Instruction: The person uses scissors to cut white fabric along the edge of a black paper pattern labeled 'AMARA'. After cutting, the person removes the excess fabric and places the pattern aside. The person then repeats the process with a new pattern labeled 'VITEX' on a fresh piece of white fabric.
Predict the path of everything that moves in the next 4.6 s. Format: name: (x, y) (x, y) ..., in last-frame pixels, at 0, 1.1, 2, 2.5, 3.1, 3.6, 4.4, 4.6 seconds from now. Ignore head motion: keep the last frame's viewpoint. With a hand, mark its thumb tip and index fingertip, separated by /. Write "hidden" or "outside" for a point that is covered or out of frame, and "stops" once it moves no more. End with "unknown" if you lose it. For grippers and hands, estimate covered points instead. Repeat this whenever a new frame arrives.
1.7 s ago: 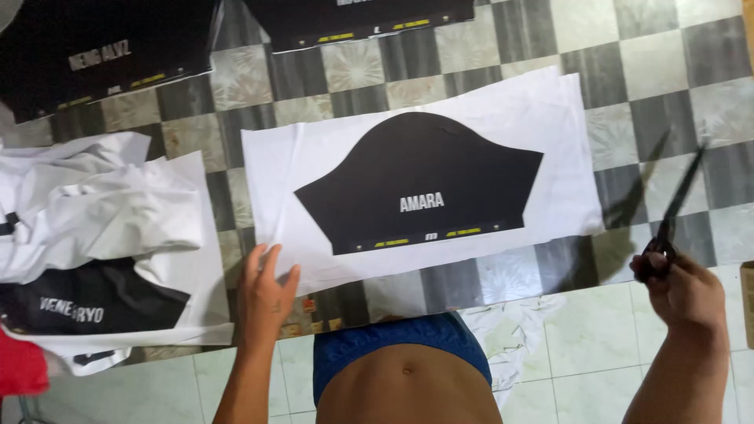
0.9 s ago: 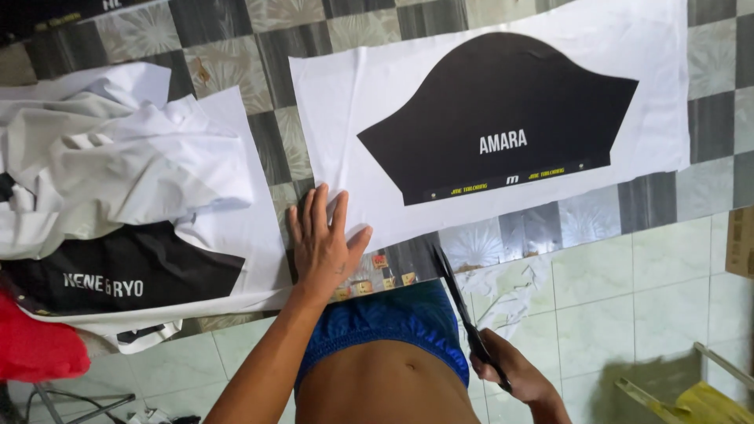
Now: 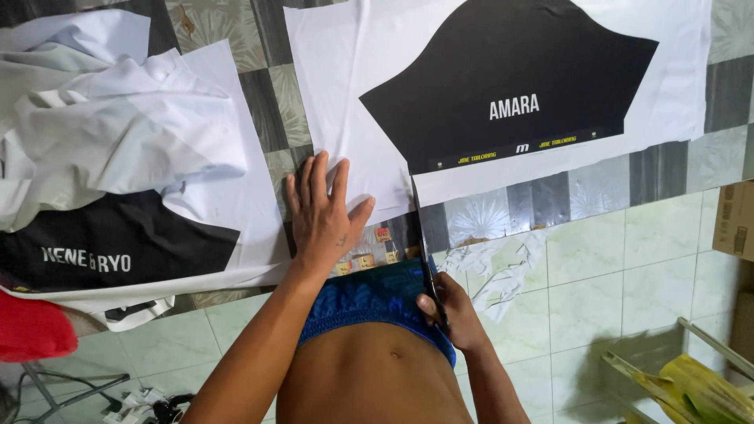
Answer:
black tailor's scissors: (428, 257) (420, 250) (428, 249) (431, 242) (447, 215) (448, 211) (431, 186) (426, 183)
left hand: (370, 198)/(344, 164) (372, 201)/(343, 163) (381, 183)/(378, 177) (379, 191)/(378, 185) (382, 194)/(383, 192) stops
right hand: (419, 296)/(425, 296) (406, 283)/(418, 289) (429, 285)/(429, 295) (431, 276)/(436, 286) (452, 248)/(463, 253) (454, 248)/(473, 248) (431, 214)/(448, 220) (427, 217)/(447, 222)

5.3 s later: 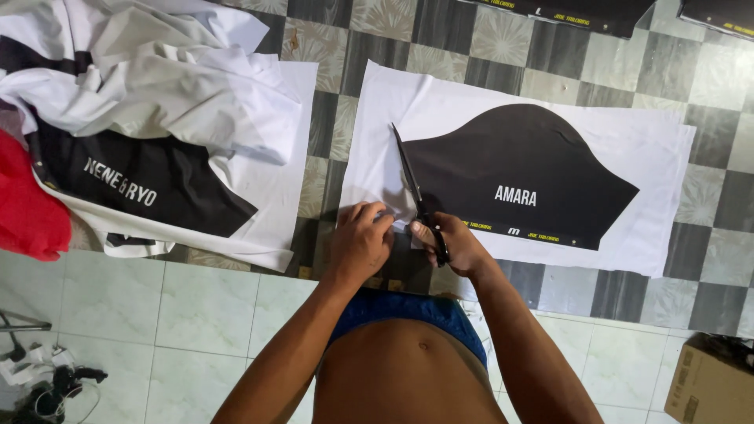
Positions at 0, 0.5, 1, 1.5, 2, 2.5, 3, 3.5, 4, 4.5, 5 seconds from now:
black tailor's scissors: (418, 200) (411, 175) (494, 306) (587, 331) (583, 316) (585, 319) (584, 318) (585, 315) (580, 304) (570, 294) (582, 286)
white fabric: (375, 151) (375, 146) (369, 142) (354, 128) stops
left hand: (390, 229)/(390, 224) (388, 231)/(390, 223) (400, 229)/(398, 211) (452, 233)/(446, 192) (454, 243)/(444, 202) (456, 244)/(444, 204) (458, 244)/(445, 203) (455, 244)/(443, 203) (454, 248)/(458, 206) stops
right hand: (411, 223)/(422, 234) (402, 188)/(412, 204) (499, 341)/(501, 349) (585, 361)/(567, 366) (574, 341)/(566, 350) (572, 341)/(567, 351) (574, 340)/(568, 352) (573, 337)/(570, 349) (571, 323)/(553, 336) (554, 302)/(546, 322) (570, 297)/(555, 315)

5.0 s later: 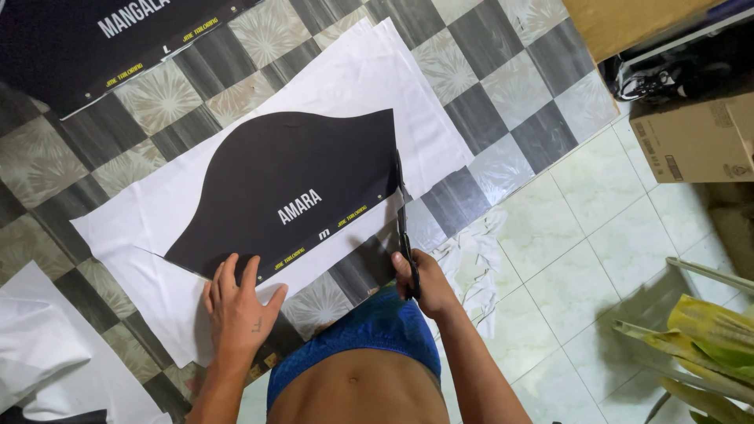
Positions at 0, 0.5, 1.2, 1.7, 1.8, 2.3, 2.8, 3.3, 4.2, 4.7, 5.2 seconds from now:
black tailor's scissors: (403, 232) (402, 213) (404, 193) (402, 176) (404, 173) (448, 121) (442, 85) (449, 78) (439, 89) (426, 94) (413, 104)
left hand: (281, 289)/(257, 261) (282, 287)/(258, 259) (282, 286)/(258, 259) (283, 287)/(257, 259) (283, 287)/(258, 259) (352, 220)/(317, 204) (387, 182)/(351, 184) (391, 182)/(352, 188) stops
right hand: (394, 255)/(406, 272) (391, 235)/(403, 256) (395, 208)/(405, 229) (389, 190)/(405, 215) (396, 190)/(410, 211) (467, 136)/(485, 140) (471, 88)/(488, 80) (481, 81)/(495, 73) (465, 100)/(481, 90) (449, 109)/(464, 101) (439, 121)/(452, 112)

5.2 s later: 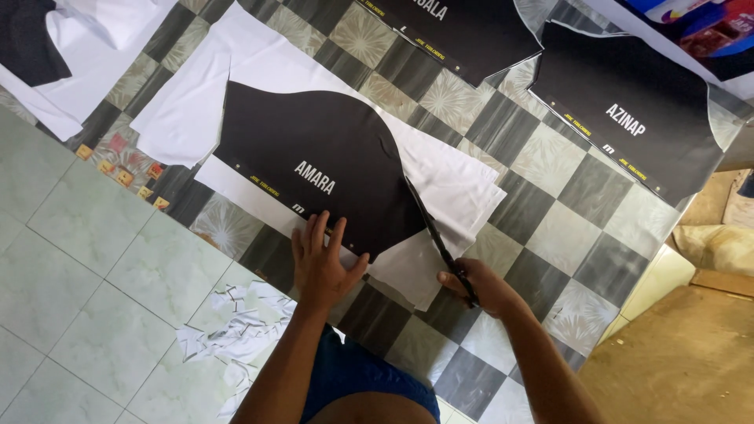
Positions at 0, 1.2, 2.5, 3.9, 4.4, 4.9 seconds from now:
black tailor's scissors: (441, 245) (414, 213) (419, 172) (427, 150) (421, 143) (418, 133)
right hand: (434, 275)/(449, 283) (401, 234)/(417, 252) (415, 192)/(434, 206) (433, 175)/(445, 178) (426, 169)/(441, 169) (425, 160)/(440, 161)

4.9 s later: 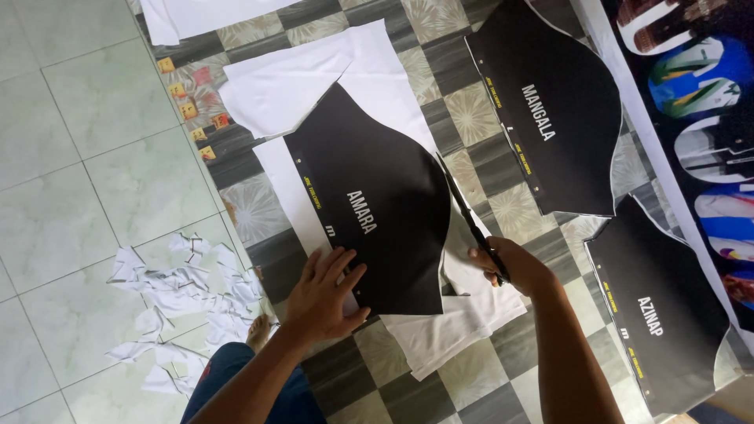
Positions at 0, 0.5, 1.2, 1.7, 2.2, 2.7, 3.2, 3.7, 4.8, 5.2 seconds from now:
black tailor's scissors: (472, 224) (478, 218) (477, 211) (476, 208) (478, 200) (486, 198) (478, 192) (478, 191) (463, 182) (454, 176)
left hand: (369, 305)/(367, 267) (369, 294)/(364, 258) (430, 227)/(437, 189) (430, 227)/(436, 187) (426, 228)/(429, 190) (426, 225)/(428, 190) stops
right hand: (466, 251)/(477, 258) (479, 251)/(490, 256) (480, 249)/(494, 244) (479, 245)/(495, 241) (495, 242)/(503, 229) (496, 230)/(485, 211) (491, 224)/(492, 213) (495, 224)/(494, 210) (476, 218)/(481, 204) (466, 207)/(463, 196)

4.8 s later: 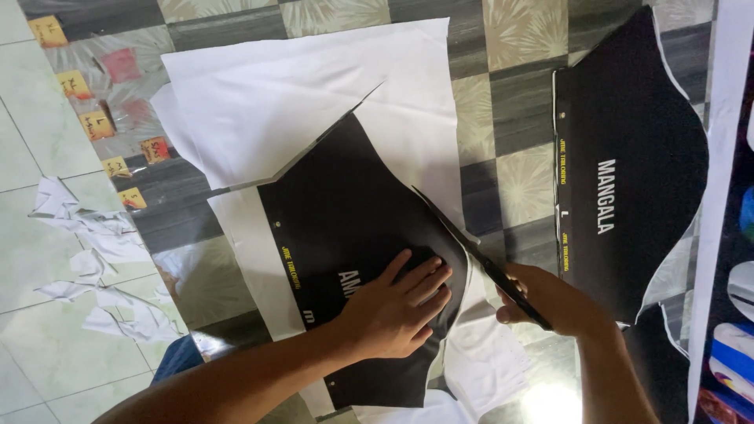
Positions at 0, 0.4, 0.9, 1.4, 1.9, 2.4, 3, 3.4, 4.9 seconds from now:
black tailor's scissors: (485, 261) (477, 250) (460, 241) (441, 231) (427, 224) (419, 212) (415, 167) (512, 218) outside
white fabric: (396, 94) (396, 94) (396, 94) (396, 94) (396, 94) (396, 94) (361, 58) (451, 88) (488, 348)
left hand: (427, 327)/(444, 292) (427, 327)/(443, 291) (426, 327)/(443, 290) (430, 329)/(445, 292) (422, 332)/(450, 291) (424, 330)/(450, 289) (422, 335)/(446, 299) (403, 374)/(422, 342) outside/(311, 421)
right hand: (491, 320)/(500, 297) (483, 301)/(482, 280) (469, 296)/(460, 265) (446, 293)/(442, 265) (422, 275)/(437, 268) (407, 262)/(423, 263) (412, 218)/(431, 229) (482, 228)/(507, 261) outside

